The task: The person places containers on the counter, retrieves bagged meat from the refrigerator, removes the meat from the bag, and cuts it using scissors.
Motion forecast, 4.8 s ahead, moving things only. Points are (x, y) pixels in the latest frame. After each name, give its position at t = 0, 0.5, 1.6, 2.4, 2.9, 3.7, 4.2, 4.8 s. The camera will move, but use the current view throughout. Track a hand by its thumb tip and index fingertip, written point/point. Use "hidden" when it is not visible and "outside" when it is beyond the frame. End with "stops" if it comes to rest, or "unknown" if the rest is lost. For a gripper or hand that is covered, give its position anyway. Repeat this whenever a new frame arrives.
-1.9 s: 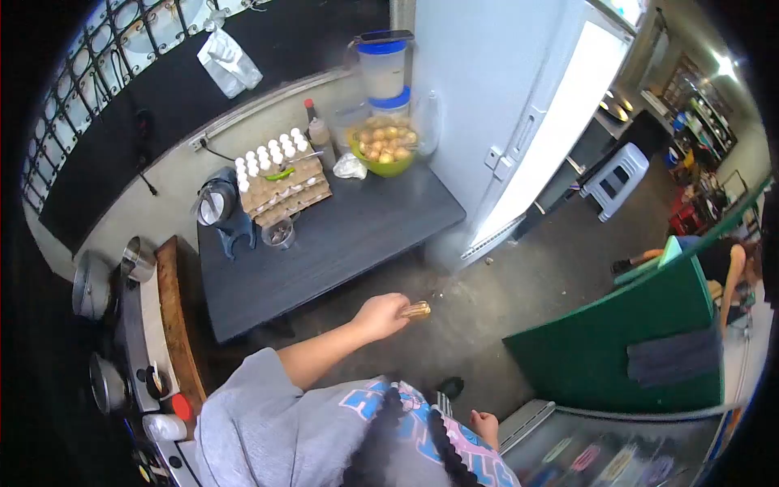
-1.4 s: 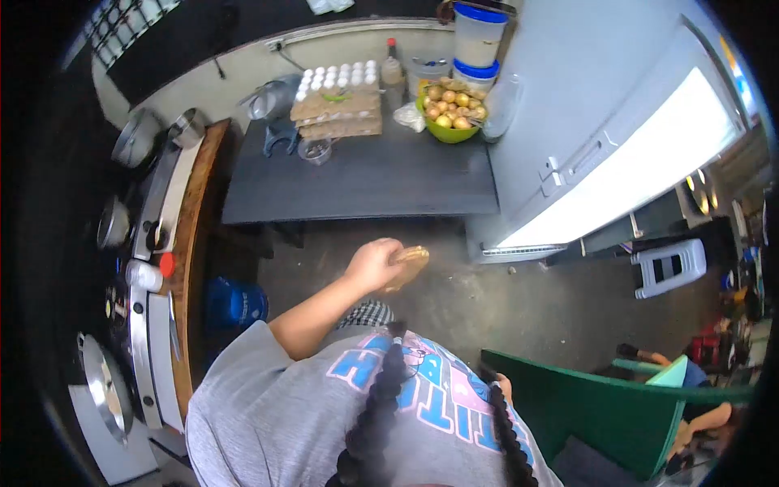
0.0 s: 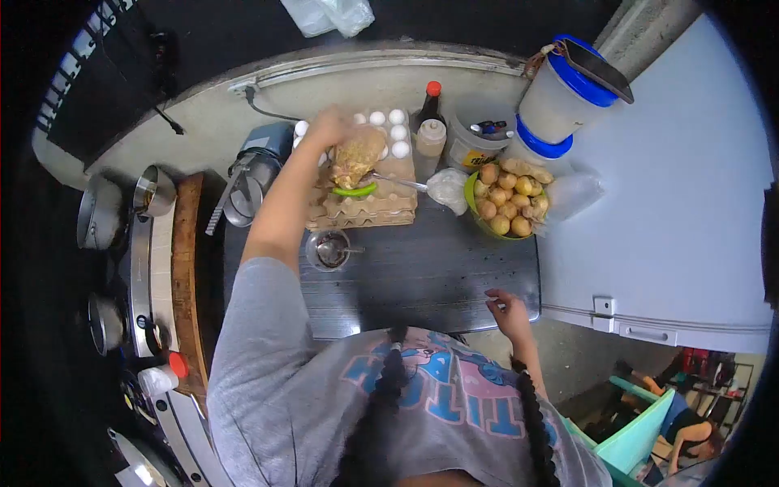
marinated meat slice: (358, 155) (366, 148) (373, 149) (380, 135) (472, 170) (488, 288) (432, 437) outside
red and black scissors: hidden hidden hidden (500, 231) (522, 261) (523, 298) (484, 394) outside
left hand: (358, 133)/(352, 125) (359, 132)/(345, 130) (362, 137)/(355, 132) (370, 105)/(370, 99) (466, 182)/(431, 84) (496, 302)/(453, 203) (447, 444)/(361, 416) outside
right hand: (490, 300)/(490, 288) (507, 132)/(505, 129) (484, 108)/(495, 109) (510, 246)/(495, 226) (538, 290)/(496, 264) (531, 312)/(517, 312) (517, 407)/(471, 394) outside

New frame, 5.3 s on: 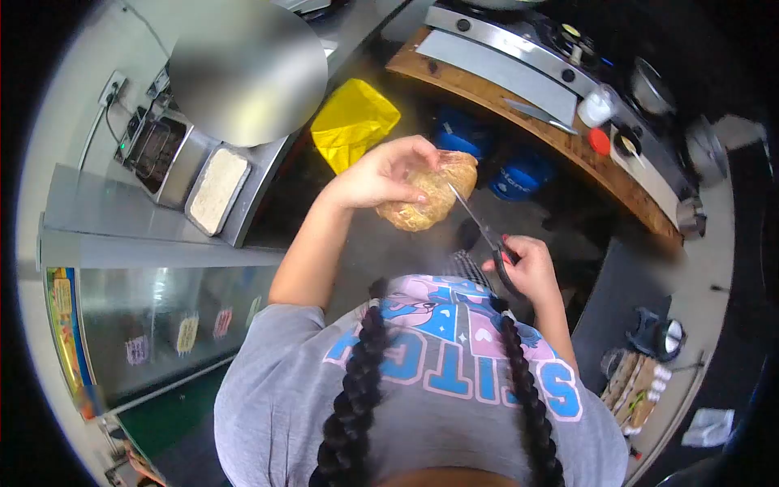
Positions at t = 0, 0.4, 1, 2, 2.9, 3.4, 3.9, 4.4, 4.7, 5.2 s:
marinated meat slice: (427, 192) (376, 45) (364, 8) (332, 3) (324, 13) outside (288, 8) (304, 50) (311, 43) hidden
red and black scissors: (492, 241) (474, 147) (414, 56) (367, 26) (357, 27) (354, 26) (378, 63) (403, 97) (493, 210) (484, 327)
left hand: (422, 202)/(438, 160) (377, 60)/(365, 16) (366, 19)/outside (330, 14)/outside (319, 20)/(330, 2) (309, 8)/outside (284, 17)/outside (299, 57)/(299, 42) (318, 48)/(319, 38) (546, 455)/(578, 457)
right hand: (484, 265)/(502, 260) (465, 157)/(454, 141) (413, 60)/(411, 65) (373, 10)/(376, 46) (357, 17)/(368, 43) (355, 19)/(354, 40) (365, 62)/(388, 71) (394, 94)/(413, 105) (487, 197)/(495, 217) (434, 390)/(424, 399)

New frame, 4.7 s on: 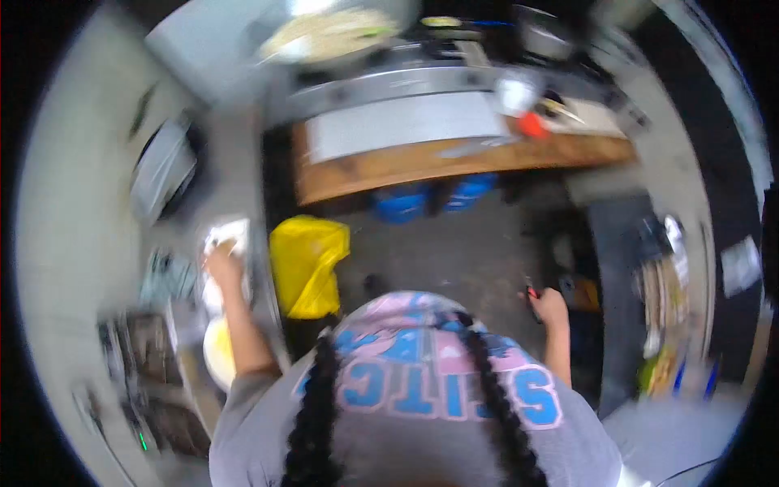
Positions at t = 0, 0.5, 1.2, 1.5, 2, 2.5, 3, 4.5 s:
red and black scissors: (532, 293) (568, 362) (591, 417) (620, 400) (619, 403) (617, 403) (612, 404) (602, 408)
left hand: (240, 247)/(230, 233) (669, 433)/(681, 425) (699, 396)/(705, 394) (689, 302)/(690, 299) (686, 296)/(689, 290) (690, 294)/(694, 293) (683, 295)/(682, 289) (698, 295)/(695, 292)
right hand: (522, 289)/(534, 296) (560, 415)/(556, 422) (593, 416)/(582, 424) (624, 394)/(614, 404) (621, 398)/(613, 407) (620, 399)/(611, 408) (615, 399)/(606, 409) (605, 405)/(597, 414)

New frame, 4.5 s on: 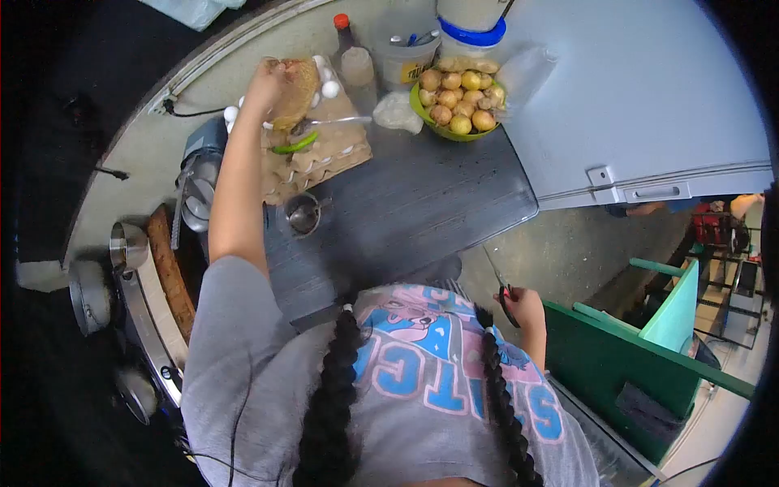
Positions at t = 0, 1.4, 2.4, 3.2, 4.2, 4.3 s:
marinated meat slice: (293, 93) (352, 120) (517, 281) (443, 456) outside outside
red and black scissors: (504, 290) (454, 199) (559, 280) (505, 393) outside outside
left hand: (279, 61)/(278, 61) (298, 44)/(335, 44) (537, 307)/(477, 217) (479, 471)/outside outside outside
right hand: (498, 293)/(511, 295) (469, 237)/(425, 195) (574, 300)/(548, 291) (530, 406)/(512, 386) outside outside

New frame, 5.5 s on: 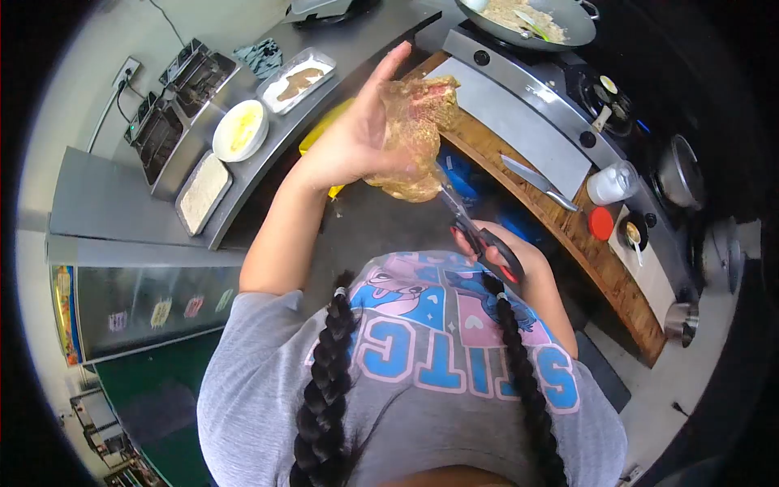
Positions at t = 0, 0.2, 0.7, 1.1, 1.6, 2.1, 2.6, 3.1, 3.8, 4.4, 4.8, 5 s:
marinated meat slice: (413, 136) (413, 143) (407, 149) (367, 143) (304, 88) (299, 77) (300, 60) hidden hidden hidden hidden hidden
red and black scissors: (470, 229) (474, 227) (469, 214) (430, 191) (339, 117) (332, 99) (392, 127) (459, 220) (400, 468) (423, 474) (430, 483) outside
left hand: (418, 170)/(406, 46) (424, 172)/(409, 58) (419, 181)/(392, 74) (371, 168)/(336, 76) (282, 99)/(297, 46) (279, 84)/(308, 43) (300, 56)/(298, 40) (329, 47)/(327, 40) (528, 452)/(532, 458) outside outside outside
right hand: (496, 253)/(465, 245) (496, 244)/(469, 241) (465, 230)/(472, 234) (428, 203)/(437, 208) (338, 123)/(346, 135) (334, 112)/(349, 104) (387, 136)/(408, 134) (451, 217)/(469, 227) (400, 466)/(392, 465) (426, 472)/(417, 470) (433, 480)/(424, 479) (426, 486)/(423, 486)

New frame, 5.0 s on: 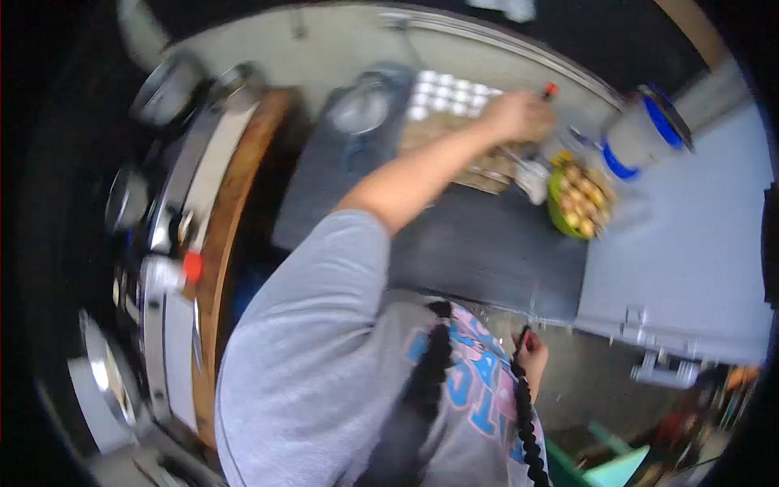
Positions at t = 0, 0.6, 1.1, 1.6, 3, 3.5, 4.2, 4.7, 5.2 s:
marinated meat slice: (533, 123) (408, 311) (513, 352) (714, 374) (676, 350) (666, 356) (640, 338) (633, 333) (622, 328)
red and black scissors: (523, 340) (511, 318) (548, 308) (611, 351) (615, 374) (600, 370) (583, 352) stops
left hand: (540, 116)/(531, 106) (417, 272)/(426, 231) (512, 306)/(545, 288) (681, 359)/(715, 331) (654, 341)/(691, 317) (647, 357)/(683, 314) (615, 335)/(654, 294) (602, 332)/(644, 290) (587, 331)/(630, 279)
right hand: (518, 332)/(521, 332) (502, 322)/(504, 329) (537, 314)/(536, 305) (586, 374)/(627, 301) (613, 399)/(596, 365) (602, 400)/(580, 352) (578, 374)/(562, 361) (575, 367)/(565, 354) (583, 376)/(559, 338)

